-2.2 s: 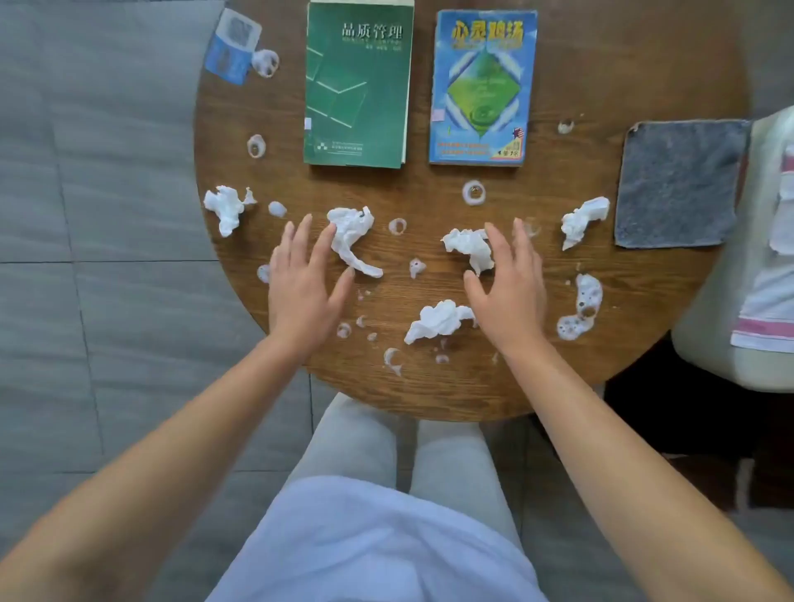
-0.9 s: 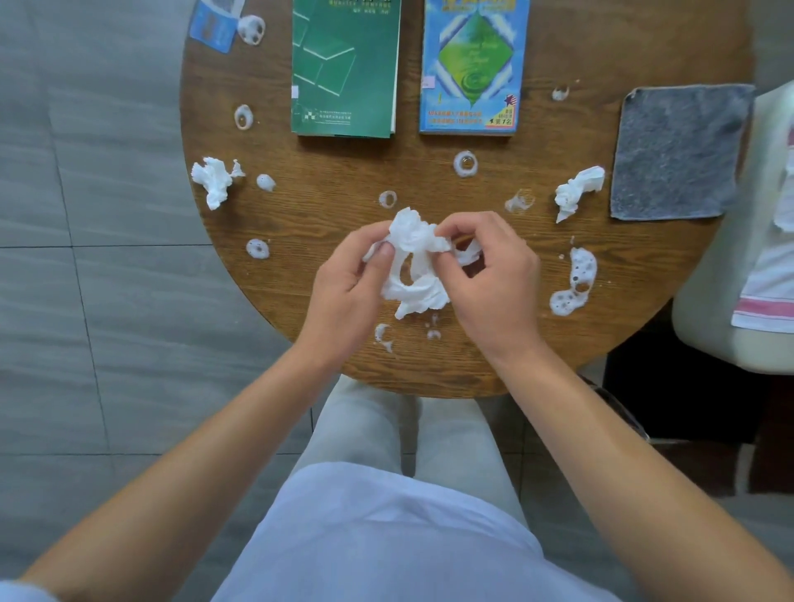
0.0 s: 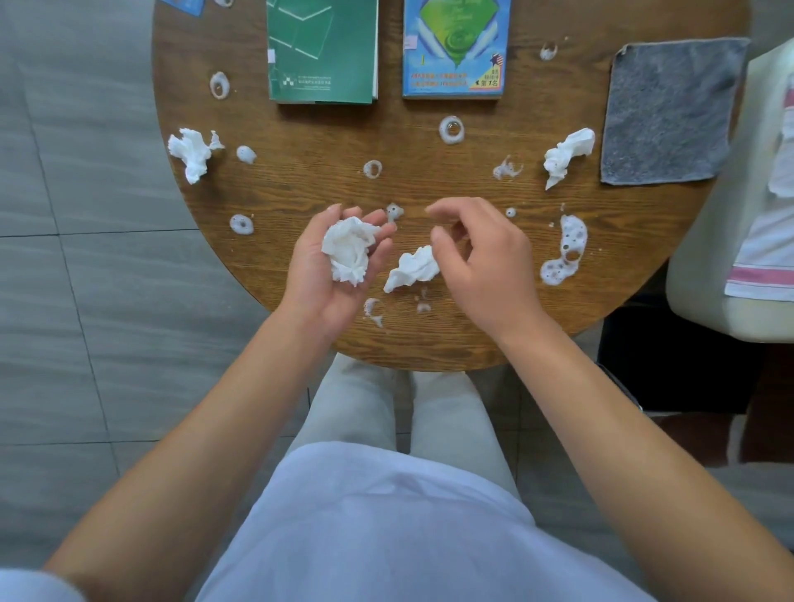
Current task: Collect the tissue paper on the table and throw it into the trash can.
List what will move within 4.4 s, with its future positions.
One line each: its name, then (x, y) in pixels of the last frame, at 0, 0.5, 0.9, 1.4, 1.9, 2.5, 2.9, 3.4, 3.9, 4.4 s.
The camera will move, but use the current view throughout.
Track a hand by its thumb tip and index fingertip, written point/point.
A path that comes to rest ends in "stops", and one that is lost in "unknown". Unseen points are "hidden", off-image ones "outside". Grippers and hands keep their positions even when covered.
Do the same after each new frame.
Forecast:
crumpled white tissue: (349, 248) (342, 262) (353, 254) (386, 228) (409, 234) (406, 232) (412, 227) (428, 223) (440, 221) (451, 248)
crumpled white tissue: (413, 268) (406, 267) (414, 240) hidden hidden hidden hidden hidden hidden hidden
crumpled white tissue: (567, 155) (567, 155) (567, 155) (567, 155) (567, 155) (558, 157) (552, 154) (446, 192) hidden hidden
left hand: (348, 207)/(362, 217) (339, 228)/(361, 237) (351, 222)/(369, 228) (398, 175)/(409, 182) (423, 195)/(426, 185) (423, 188)/(423, 189) (426, 186)/(429, 184) (440, 193)/(441, 194) (447, 171)/(458, 187) (467, 204)/(465, 206)
right hand: (440, 226)/(430, 207) (425, 277)/(419, 259) (437, 241)/(435, 232) (402, 230)/(397, 216) (489, 182)/(486, 164) (555, 170)/(565, 133) (561, 157)/(558, 149) (464, 201)/(463, 192) (446, 231)/(438, 222) (504, 228)/(499, 221)

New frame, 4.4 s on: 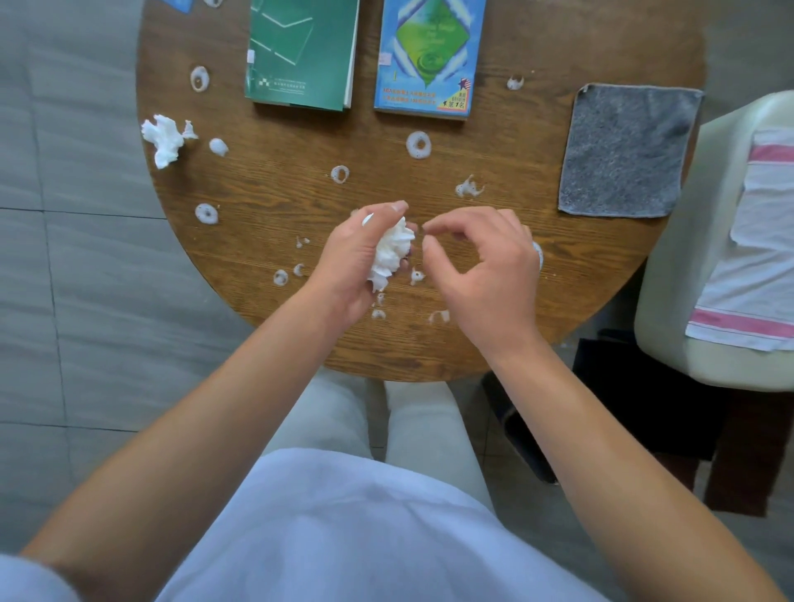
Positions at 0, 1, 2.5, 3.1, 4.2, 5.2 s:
crumpled white tissue: (390, 252) (166, 296) (99, 273) (164, 250) (447, 347) (476, 529)
left hand: (407, 211)/(408, 213) (153, 250)/(177, 250) (78, 231)/(108, 226) (158, 204)/(184, 206) (429, 297)/(471, 310) (483, 525)/(498, 499)
right hand: (432, 235)/(428, 229) (195, 175)/(209, 117) (168, 160)/(174, 160) (163, 259)/(161, 248) (450, 352)/(453, 317) (493, 549)/(505, 526)

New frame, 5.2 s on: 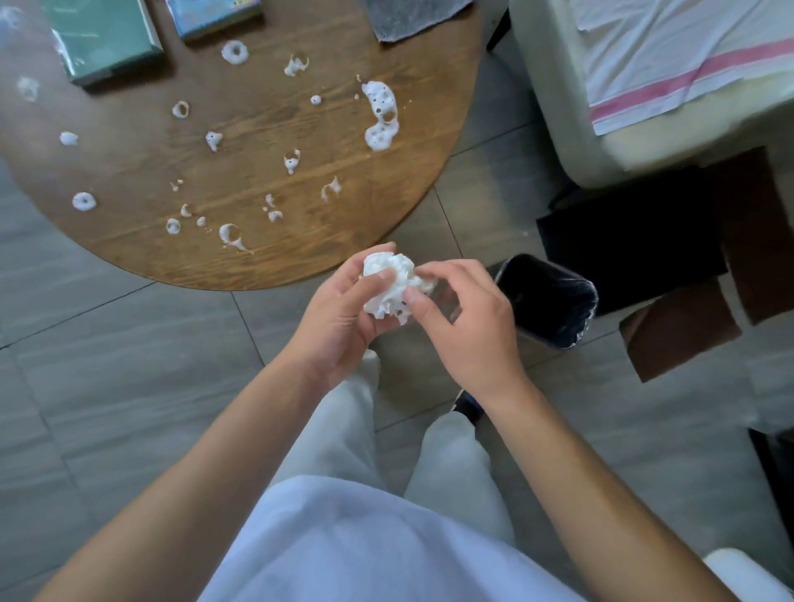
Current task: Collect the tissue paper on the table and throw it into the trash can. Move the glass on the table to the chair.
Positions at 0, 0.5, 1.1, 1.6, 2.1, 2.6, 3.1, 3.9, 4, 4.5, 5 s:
crumpled white tissue: (391, 285) (565, 392) (606, 345) (618, 301) (587, 313) (534, 306) (513, 306) (506, 299) stops
left hand: (391, 275)/(399, 250) (596, 395)/(602, 370) (643, 332)/(638, 323) (645, 280)/(642, 277) (601, 307)/(589, 303) (542, 296)/(535, 299) (519, 302)/(513, 299) (515, 297)/(514, 301) (520, 298)/(517, 298) (567, 278)/(547, 271) (699, 290)/(630, 248)
right hand: (411, 290)/(418, 271) (616, 414)/(623, 375) (657, 356)/(658, 326) (662, 301)/(663, 287) (623, 311)/(616, 301) (553, 302)/(545, 294) (524, 305)/(518, 303) (519, 298)/(512, 306) (526, 297)/(521, 304) (595, 273)/(582, 264) (762, 250)/(738, 172)

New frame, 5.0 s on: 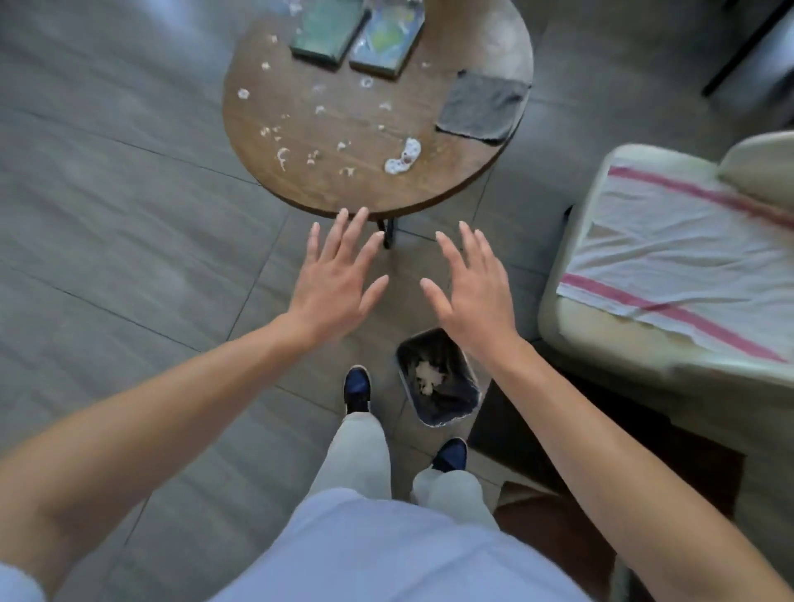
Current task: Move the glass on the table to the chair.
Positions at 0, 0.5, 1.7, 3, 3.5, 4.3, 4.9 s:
left hand: (385, 275)/(374, 232) (193, 156)/(173, 103) outside outside outside outside outside
right hand: (425, 277)/(443, 232) (287, 172)/(313, 110) outside outside outside outside outside

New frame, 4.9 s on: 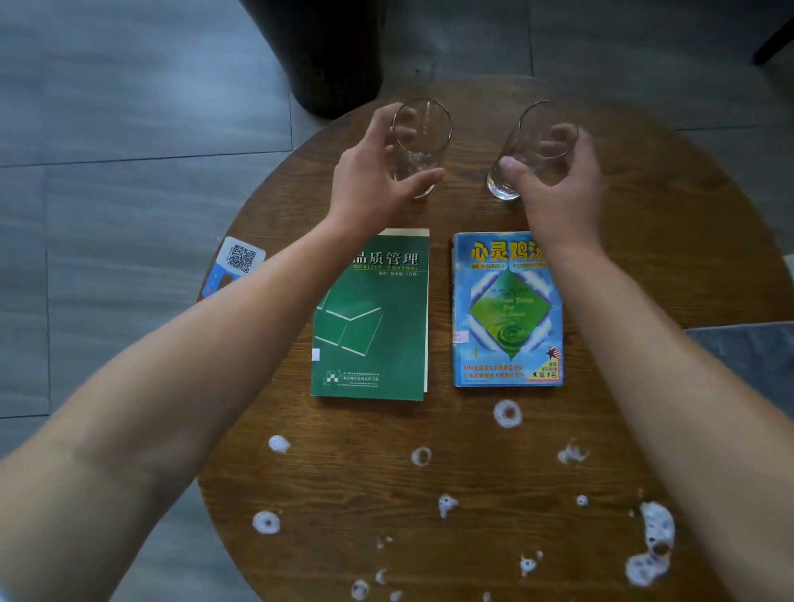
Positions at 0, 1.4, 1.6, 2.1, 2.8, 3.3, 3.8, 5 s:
clear drinking glass: (419, 146) outside hidden hidden hidden hidden hidden outside
clear drinking glass: (531, 150) outside hidden hidden hidden hidden hidden outside
left hand: (446, 174)/(407, 119) outside unknown

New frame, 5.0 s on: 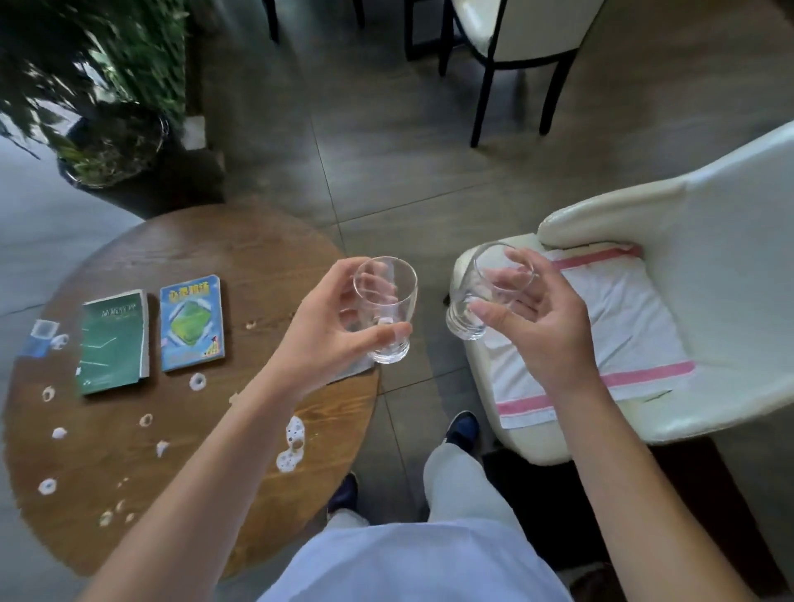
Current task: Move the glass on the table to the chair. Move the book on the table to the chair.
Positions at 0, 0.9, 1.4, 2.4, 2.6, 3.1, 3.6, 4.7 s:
clear drinking glass: (386, 308) (667, 193) (675, 203) (677, 264) (669, 274) (651, 287) (654, 287) (784, 205)
clear drinking glass: (489, 290) (706, 250) (723, 272) (702, 334) (698, 335) (671, 341) (671, 343) outside
left hand: (409, 330)/(383, 272) (655, 228)/(656, 183) (663, 229)/(675, 199) (664, 282)/(670, 260) (655, 289)/(663, 270) (634, 297)/(649, 283) (644, 302)/(656, 280) (762, 136)/(760, 99)
right hand: (471, 307)/(505, 254) (694, 258)/(729, 232) (709, 267)/(747, 265) (686, 323)/(710, 330) (683, 323)/(706, 334) (662, 332)/(685, 339) (660, 330)/(694, 340) outside

